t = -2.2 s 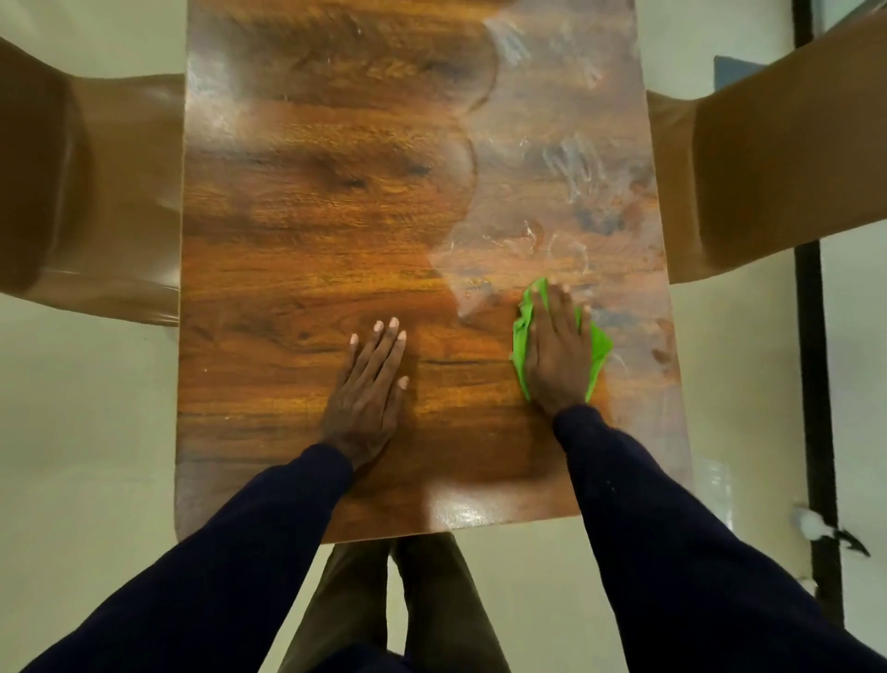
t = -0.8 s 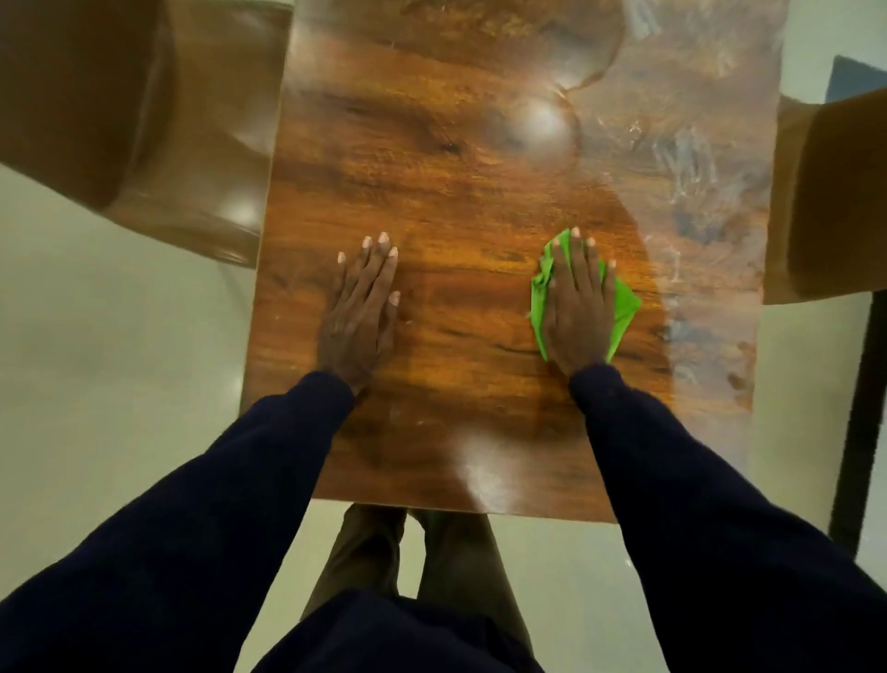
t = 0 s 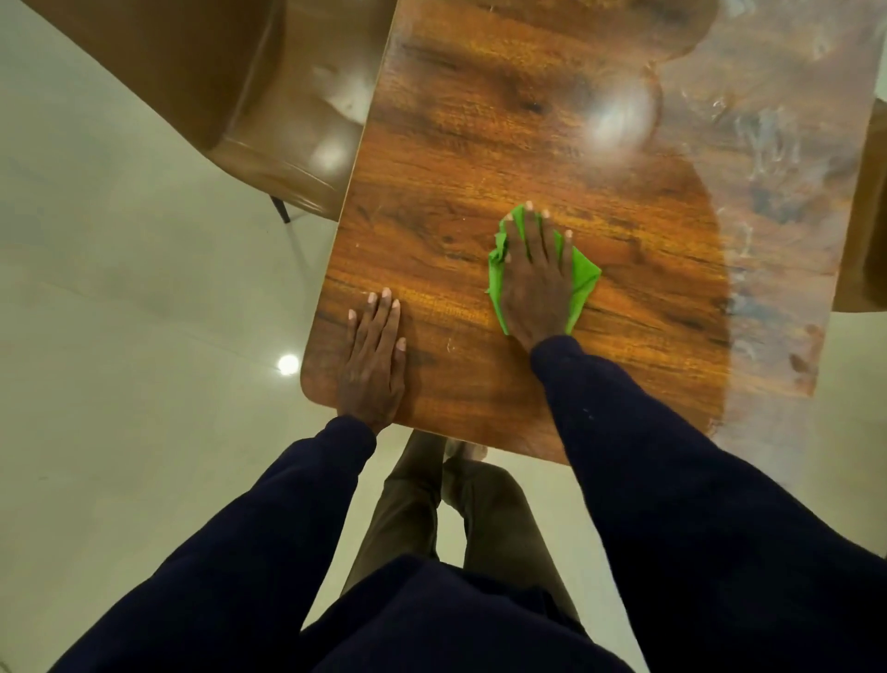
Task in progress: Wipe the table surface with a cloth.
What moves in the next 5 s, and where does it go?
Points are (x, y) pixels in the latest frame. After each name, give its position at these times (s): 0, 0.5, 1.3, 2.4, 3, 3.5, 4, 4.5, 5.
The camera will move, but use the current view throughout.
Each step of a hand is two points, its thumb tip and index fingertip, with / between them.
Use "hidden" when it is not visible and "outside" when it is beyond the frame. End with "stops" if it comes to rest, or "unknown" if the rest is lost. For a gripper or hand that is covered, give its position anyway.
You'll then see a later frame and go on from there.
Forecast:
green cloth: (541, 272) (572, 415) (772, 467) (749, 345) (796, 302) (832, 268) (761, 241) (775, 161) (810, 232)
left hand: (398, 340)/(389, 303) (434, 338)/(429, 299) (656, 381)/(666, 341) (661, 371)/(660, 329) (671, 313)/(648, 275) (695, 283)/(662, 255) (692, 283)/(665, 254) (685, 285)/(654, 257) (691, 278)/(658, 250)
right hand: (513, 256)/(515, 219) (541, 413)/(551, 368) (756, 437)/(771, 404) (718, 333)/(721, 292) unknown

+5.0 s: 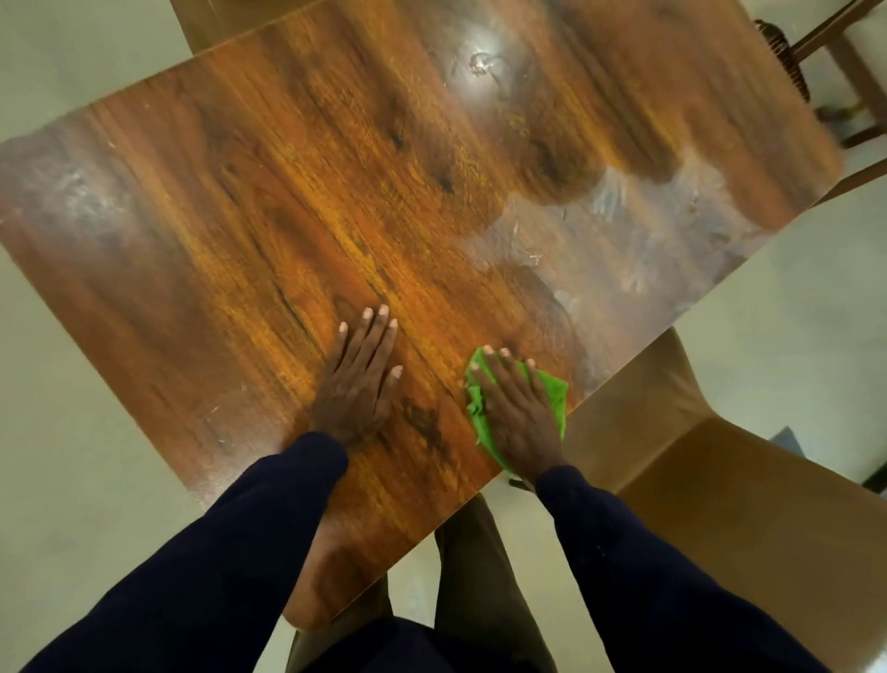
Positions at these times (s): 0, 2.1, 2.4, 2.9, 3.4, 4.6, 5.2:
green cloth: (514, 404) (506, 354) (620, 326) (588, 315) (576, 227) (673, 294) (607, 336)
left hand: (391, 361)/(385, 318) (444, 281)/(436, 244) (499, 276)/(490, 242) (515, 242)/(507, 208) (514, 242)/(507, 207) (552, 279)/(540, 244) (548, 365)/(536, 322)
right hand: (479, 400)/(481, 361) (486, 373)/(483, 326) (598, 313)/(596, 284) (559, 312)/(559, 271) (548, 222)/(547, 186) (654, 287)/(655, 256) (576, 339)/(574, 299)

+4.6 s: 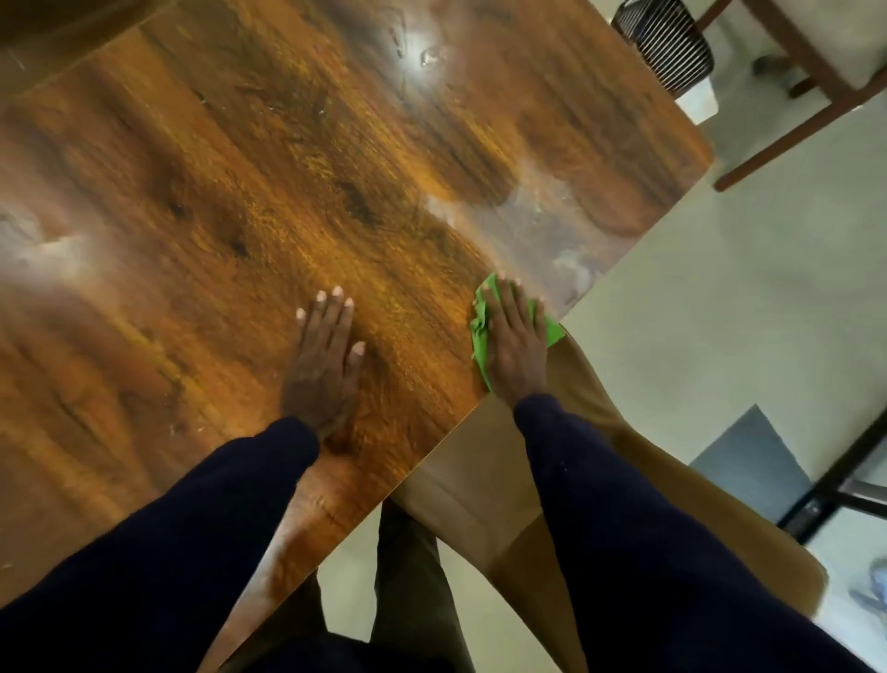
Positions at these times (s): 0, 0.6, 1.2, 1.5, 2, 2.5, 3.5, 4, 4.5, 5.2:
green cloth: (511, 330) (437, 388) (447, 555) outside outside outside outside (877, 230) (646, 205) (568, 270)
left hand: (353, 342)/(341, 302) (338, 446)/(326, 397) (314, 572)/(314, 510) (409, 666)/(419, 574) outside outside outside/(866, 335) (817, 328)/(756, 315) (604, 317)/(558, 314) (563, 353)/(521, 361)
right hand: (487, 326)/(491, 290) (404, 396)/(390, 356) (446, 557)/(433, 516) outside/(552, 628) outside outside outside (862, 237)/(824, 234) (636, 213)/(606, 199) (566, 299)/(530, 304)

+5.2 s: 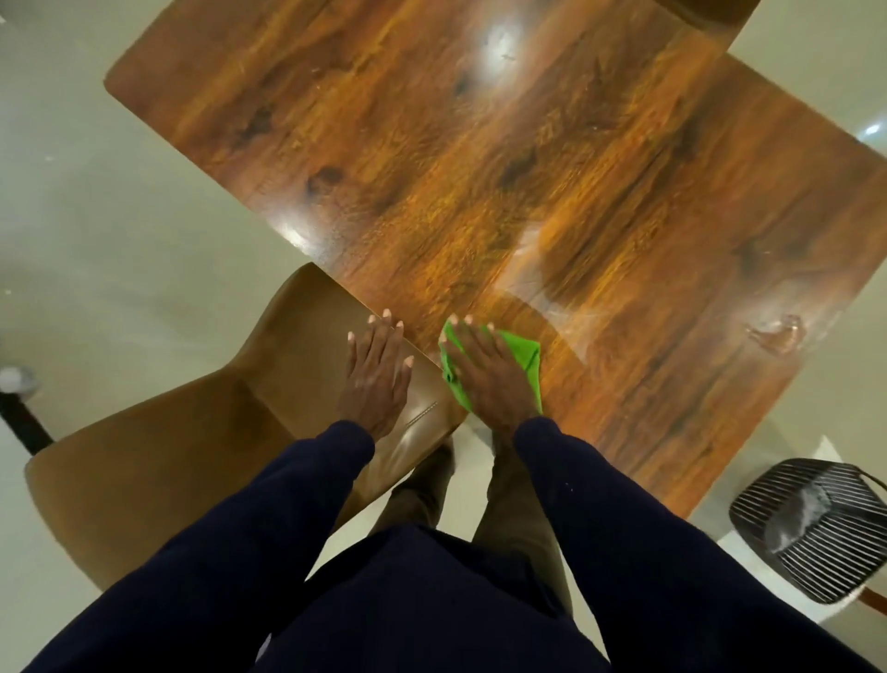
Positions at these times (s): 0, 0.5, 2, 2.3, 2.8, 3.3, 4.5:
green cloth: (491, 368) (494, 333) (587, 310) (538, 349) (542, 244) (559, 352) (682, 429)
left hand: (403, 359)/(394, 325) (393, 362)/(381, 329) (455, 339)/(440, 299) (454, 332)/(440, 294) (439, 329)/(421, 291) (420, 337)/(403, 300) (542, 396)/(543, 355)
right hand: (462, 370)/(451, 333) (458, 331)/(451, 297) (558, 290)/(572, 263) (520, 349)/(504, 315) (519, 234)/(516, 203) (532, 341)/(513, 314) (654, 406)/(666, 377)

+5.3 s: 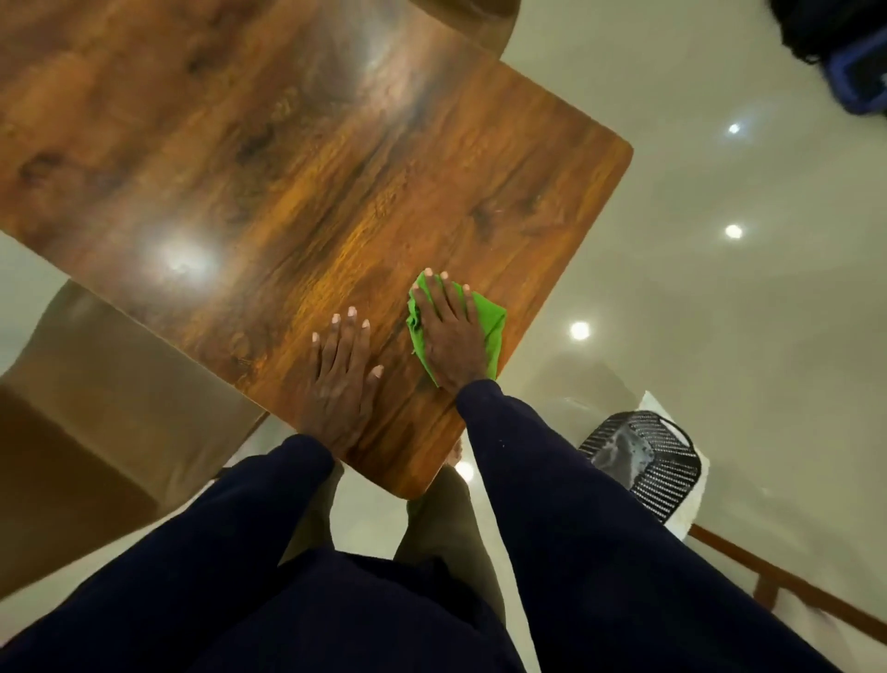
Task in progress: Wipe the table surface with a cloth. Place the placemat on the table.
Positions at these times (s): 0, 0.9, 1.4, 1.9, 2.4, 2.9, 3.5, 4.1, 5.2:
green cloth: (455, 326) (445, 301) (527, 194) (568, 195) (445, 173) (503, 231) (522, 283) (479, 323) (646, 491)
left hand: (372, 365)/(357, 326) (396, 339)/(368, 305) (443, 288)/(414, 257) (479, 234)/(447, 205) (421, 272)/(373, 257) (426, 316)/(376, 308) (441, 327)/(398, 304) (426, 368)/(397, 335) (620, 494)/(632, 464)
right hand: (420, 327)/(420, 292) (419, 310)/(397, 275) (499, 181)/(490, 162) (546, 189)/(529, 168) (422, 179)/(396, 156) (491, 254)/(456, 238) (512, 305)/(481, 279) (451, 339)/(432, 305) (658, 486)/(666, 466)

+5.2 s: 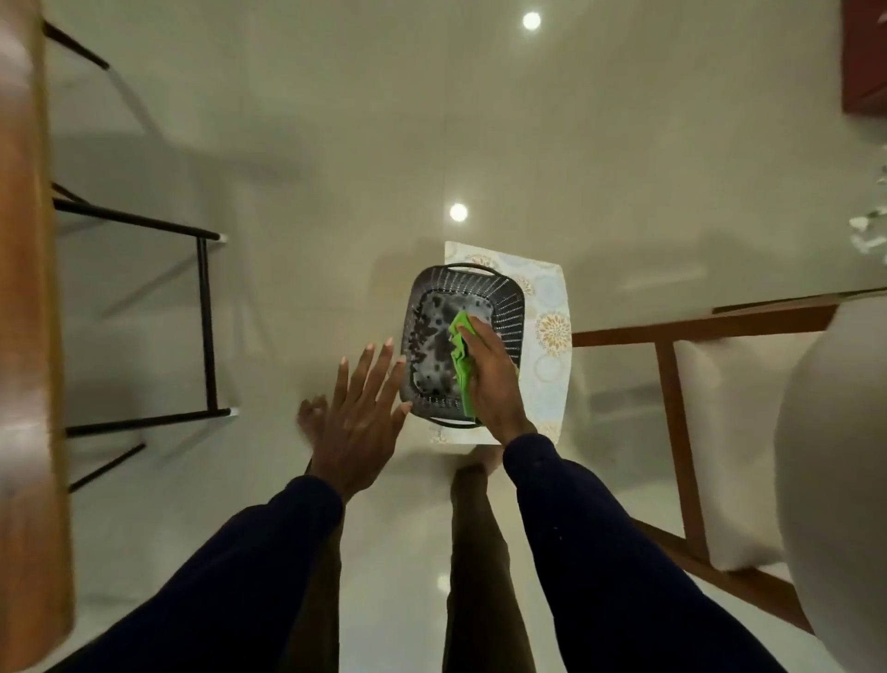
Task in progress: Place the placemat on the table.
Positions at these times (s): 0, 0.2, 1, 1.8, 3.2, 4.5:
green cloth: (468, 361) (451, 348) stops
white floral placemat: (510, 347) (510, 347) (510, 347) (523, 333) (509, 463) (443, 584)
left hand: (404, 401)/(398, 356) (434, 389)/(423, 353) (462, 298)/(448, 264) (532, 331)/(519, 291) (527, 370)/(528, 336) (325, 555)/(323, 546)
right hand: (461, 352)/(457, 323) (446, 346)/(442, 314) (483, 259)/(466, 247) (523, 267)/(522, 256) (599, 457)/(613, 444) (546, 596)/(559, 579)

